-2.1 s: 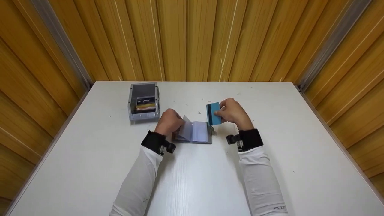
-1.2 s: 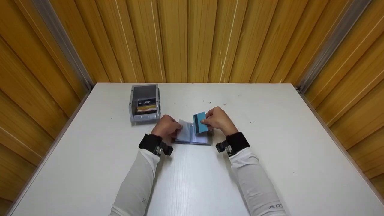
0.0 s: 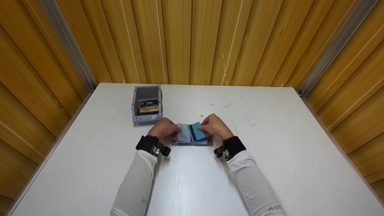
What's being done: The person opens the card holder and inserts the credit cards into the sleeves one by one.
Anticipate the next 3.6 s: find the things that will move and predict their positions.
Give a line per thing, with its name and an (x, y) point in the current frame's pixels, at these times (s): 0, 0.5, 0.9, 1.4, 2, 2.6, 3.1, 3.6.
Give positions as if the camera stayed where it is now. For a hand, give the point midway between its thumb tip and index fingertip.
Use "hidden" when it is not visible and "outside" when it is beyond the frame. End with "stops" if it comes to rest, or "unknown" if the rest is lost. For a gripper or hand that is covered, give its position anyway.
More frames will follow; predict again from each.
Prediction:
light blue credit card: (197, 131) (193, 132) (190, 132) (188, 132) (186, 133) stops
right hand: (203, 130) (200, 130) (198, 131) (197, 133) (194, 134) (193, 134) (200, 122) unknown

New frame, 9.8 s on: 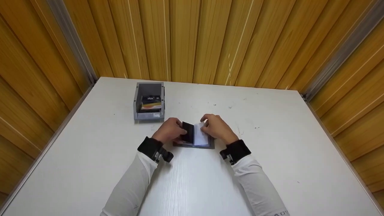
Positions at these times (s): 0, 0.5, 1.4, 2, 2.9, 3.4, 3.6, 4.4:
black and gold credit card: (188, 133) (191, 134) (194, 134) (198, 133) (202, 133) stops
left hand: (187, 134) (191, 134) (193, 134) (196, 134) (197, 135) (198, 136) (198, 136) (188, 121)
right hand: (204, 127) (207, 128) (209, 128) (208, 127) (207, 125) (212, 129) (212, 130) (214, 117)

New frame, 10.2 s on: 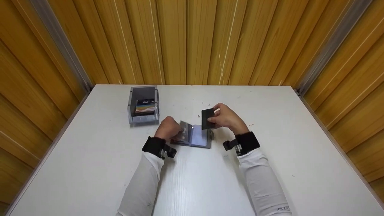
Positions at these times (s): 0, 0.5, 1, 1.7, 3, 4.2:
black and orange credit card: (208, 119) (198, 125) (195, 129) (191, 131) (188, 133) (187, 134)
right hand: (213, 118) (204, 120) (202, 123) (199, 127) (196, 130) (216, 135)

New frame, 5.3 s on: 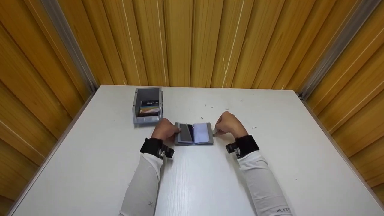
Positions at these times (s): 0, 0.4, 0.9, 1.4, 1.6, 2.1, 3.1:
gray card holder: (194, 134) (192, 135) (202, 137) (200, 136) stops
left hand: (181, 133) (182, 129) (207, 131) (204, 133) (203, 133) (202, 137) (201, 138)
right hand: (220, 130) (215, 134) (214, 134) (214, 136) (212, 136) (206, 134) (203, 135)

